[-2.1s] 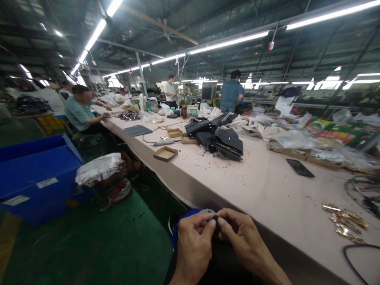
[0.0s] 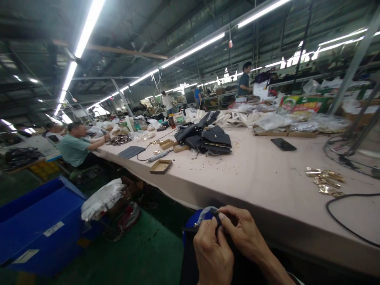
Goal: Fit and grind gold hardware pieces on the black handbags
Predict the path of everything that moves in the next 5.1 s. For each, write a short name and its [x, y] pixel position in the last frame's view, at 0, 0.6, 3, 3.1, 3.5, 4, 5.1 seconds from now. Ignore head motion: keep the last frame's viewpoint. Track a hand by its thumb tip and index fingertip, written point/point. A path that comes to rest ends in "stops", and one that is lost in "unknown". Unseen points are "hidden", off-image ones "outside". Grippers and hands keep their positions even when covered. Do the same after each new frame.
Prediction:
black handbag: [237, 269] [219, 234] [215, 234] [216, 235] [219, 236] [219, 236] [217, 245]
small gold clasp fitting: [217, 218] [214, 201] [210, 203] [211, 203] [213, 203] [213, 203] [210, 210]
left hand: [216, 227]/[225, 226] [214, 202]/[216, 202] [211, 201]/[209, 203] [210, 206]/[210, 205] [211, 208]/[214, 207] [214, 206]/[216, 206] [211, 214]/[211, 211]
right hand: [220, 214]/[214, 216] [217, 198]/[212, 199] [212, 208]/[207, 201] [213, 207]/[209, 200] [215, 207]/[212, 199] [216, 206]/[213, 200] [214, 212]/[212, 212]

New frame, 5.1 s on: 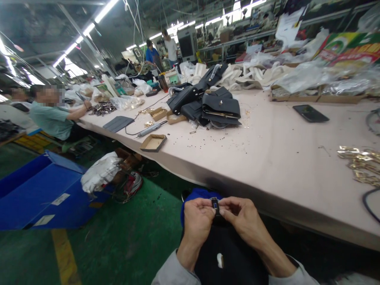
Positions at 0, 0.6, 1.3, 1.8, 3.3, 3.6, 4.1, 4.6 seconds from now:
left hand: [216, 211]/[216, 206] [216, 204]/[217, 207] [218, 201]/[218, 208] [216, 205]/[219, 218] [216, 211]/[219, 228] [215, 208]/[218, 225] [217, 210]/[219, 218] [217, 209]/[219, 213]
right hand: [221, 210]/[217, 206] [220, 210]/[217, 212] [221, 209]/[219, 212] [218, 209]/[219, 211] [220, 209]/[221, 217] [218, 202]/[223, 216] [218, 206]/[218, 214] [220, 217]/[218, 215]

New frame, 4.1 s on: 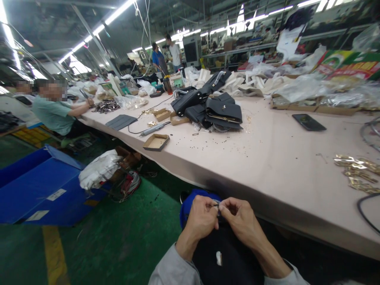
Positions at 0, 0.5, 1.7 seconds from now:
right hand: [219, 205]/[219, 212] [222, 215]/[219, 213] [221, 206]/[220, 214]

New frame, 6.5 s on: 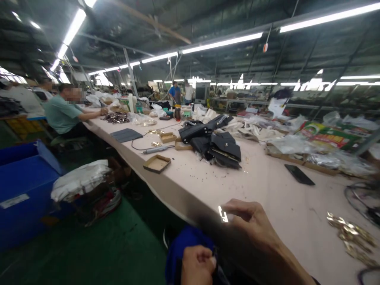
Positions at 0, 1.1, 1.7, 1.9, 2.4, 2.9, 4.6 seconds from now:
black handbag: [229, 276] outside outside outside outside outside outside
gold rectangular plate: [223, 214] [218, 261] [217, 261] [219, 263] [219, 263] [217, 266] [215, 268]
left hand: [216, 250]/[214, 253] [217, 267]/[224, 269] [217, 266]/[224, 268] [219, 268]/[224, 263] [219, 267]/[224, 264] [221, 270]/[223, 277] [227, 277]/[220, 276]
right hand: [226, 217]/[221, 214] [220, 249]/[222, 262] [220, 252]/[219, 255] [222, 255]/[221, 255] [221, 252]/[220, 255] [219, 254]/[219, 257] [216, 261]/[214, 259]

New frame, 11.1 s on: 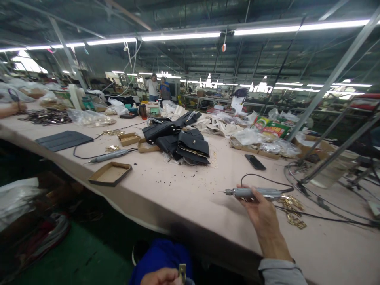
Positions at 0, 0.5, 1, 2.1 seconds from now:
gold rectangular plate: hidden [188, 279] [186, 281] outside
grey corded electric screwdriver: [255, 193] [230, 230] [223, 235] [202, 255]
right hand: [252, 187]/[254, 187] [222, 225]/[227, 214] [211, 233]/[218, 218] [172, 284]/[180, 248]

